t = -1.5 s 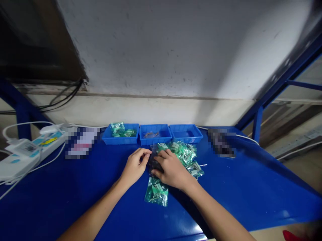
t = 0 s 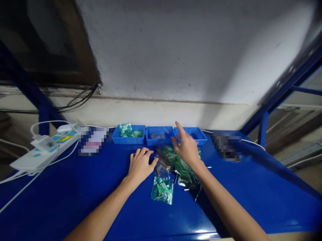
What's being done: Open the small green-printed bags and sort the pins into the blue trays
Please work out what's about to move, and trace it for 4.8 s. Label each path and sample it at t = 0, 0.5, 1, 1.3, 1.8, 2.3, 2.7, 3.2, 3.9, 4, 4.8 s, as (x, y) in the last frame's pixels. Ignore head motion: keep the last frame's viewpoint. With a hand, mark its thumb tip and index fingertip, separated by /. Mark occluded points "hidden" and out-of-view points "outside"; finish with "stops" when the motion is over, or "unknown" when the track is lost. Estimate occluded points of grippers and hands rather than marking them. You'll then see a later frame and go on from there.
small clear bag of pins: hidden (157, 152) (158, 152) (159, 148) (166, 131) hidden hidden hidden hidden hidden hidden
small clear bag of pins: hidden hidden hidden hidden (148, 157) (159, 155) (157, 155) (162, 141) hidden hidden hidden
left hand: (156, 158)/(154, 153) (150, 150)/(152, 151) (154, 149)/(159, 156) (155, 151)/(158, 149) (151, 160)/(150, 155) (155, 157)/(157, 160) (153, 148)/(157, 151) (157, 156)/(161, 153) (154, 153)/(154, 155) (156, 157)/(156, 158) (152, 156)/(155, 159)
right hand: (176, 137)/(177, 124) (163, 151)/(161, 143) (165, 155)/(161, 150) (164, 155)/(161, 147) (173, 133)/(172, 128) (160, 150)/(160, 157) (166, 156)/(160, 156) (171, 144)/(169, 146) (161, 158)/(161, 151) (160, 160)/(160, 150) (163, 149)/(161, 150)

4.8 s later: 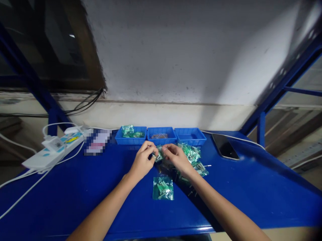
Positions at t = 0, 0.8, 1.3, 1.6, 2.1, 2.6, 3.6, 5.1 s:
green-printed bag of pins: (159, 155) (162, 149) (217, 116) (155, 112) (129, 129) (129, 129) hidden hidden
green-printed bag of pins: hidden hidden hidden hidden (162, 143) (162, 146) (133, 132) (133, 132)
left hand: (154, 154)/(156, 157) (155, 149)/(157, 148) (160, 153)/(166, 145) (157, 154)/(159, 150) (159, 152)/(164, 146) (154, 144)/(159, 148) (160, 161)/(161, 155) (155, 145)/(159, 149)
right hand: (163, 147)/(162, 149) (164, 150)/(163, 148) (215, 128)/(223, 123) (163, 121)/(162, 115) (166, 142)/(166, 143) (166, 152)/(161, 152) (152, 145)/(150, 136) (167, 151)/(162, 149)

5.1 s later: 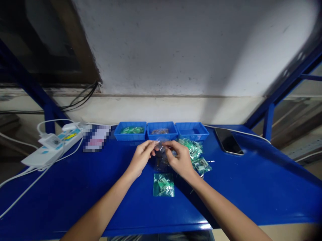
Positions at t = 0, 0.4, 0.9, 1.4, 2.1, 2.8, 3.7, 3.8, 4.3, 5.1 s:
small clear bag of pins: (158, 147) (164, 146) (163, 132) hidden hidden hidden hidden hidden hidden hidden
small clear bag of pins: hidden hidden hidden (162, 148) (199, 118) hidden hidden hidden hidden hidden
small clear bag of pins: hidden hidden hidden hidden hidden (157, 145) (161, 142) (171, 127) hidden hidden
left hand: (155, 142)/(159, 145) (159, 149)/(162, 146) (155, 149)/(156, 149) (159, 147)/(161, 149) (159, 154)/(159, 150) (153, 150)/(158, 151) (161, 151)/(163, 150) (160, 150)/(160, 147) (156, 148)/(155, 149) (155, 144)/(156, 143)
right hand: (167, 148)/(162, 146) (168, 140)/(166, 145) (167, 135)/(168, 130) (167, 146)/(162, 145) (197, 122)/(197, 120) (160, 145)/(160, 147) (163, 141)/(163, 145) (176, 131)/(176, 131) (165, 138)/(165, 142) (164, 144)/(160, 146)

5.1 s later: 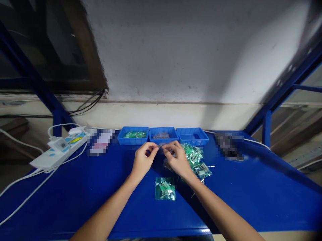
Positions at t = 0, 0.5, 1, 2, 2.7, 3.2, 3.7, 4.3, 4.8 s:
small clear bag of pins: (160, 147) (192, 120) hidden hidden hidden hidden hidden hidden hidden
small clear bag of pins: hidden hidden hidden (164, 145) (163, 147) (173, 121) hidden hidden hidden
left hand: (157, 148)/(158, 147) (160, 153)/(163, 148) (159, 157)/(161, 158) (161, 152)/(165, 151) (161, 154)/(166, 150) (158, 158)/(160, 154) (154, 151)/(159, 149) (156, 146)/(158, 148) (154, 148)/(153, 148)
right hand: (165, 149)/(162, 150) (193, 125)/(192, 123) (166, 152)/(166, 149) (166, 147)/(165, 150) (167, 145)/(165, 152) (173, 130)/(173, 126) (161, 148)/(161, 149) (160, 156)/(153, 154) unknown

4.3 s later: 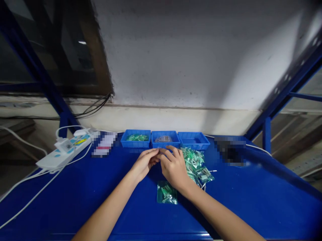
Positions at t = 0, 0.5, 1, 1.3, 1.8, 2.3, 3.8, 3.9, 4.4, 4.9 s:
small clear bag of pins: (160, 154) (159, 151) (155, 142) (165, 149) (175, 126) hidden hidden hidden hidden hidden
small clear bag of pins: hidden hidden (162, 154) (162, 155) (162, 155) (162, 156) (192, 133) (175, 138) hidden hidden
left hand: (159, 150)/(160, 151) (156, 152)/(155, 151) (153, 151)/(158, 146) (162, 158)/(167, 151) (161, 156)/(161, 150) (155, 159)/(159, 158) (173, 166)/(169, 156) (172, 167)/(168, 159) (160, 156)/(162, 155) (161, 152)/(165, 158)

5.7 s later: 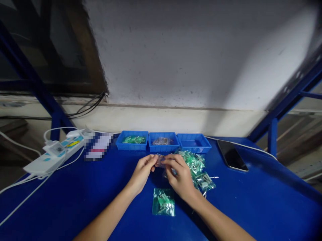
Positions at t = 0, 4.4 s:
right hand: (170, 165)/(162, 163) (171, 152)/(168, 157)

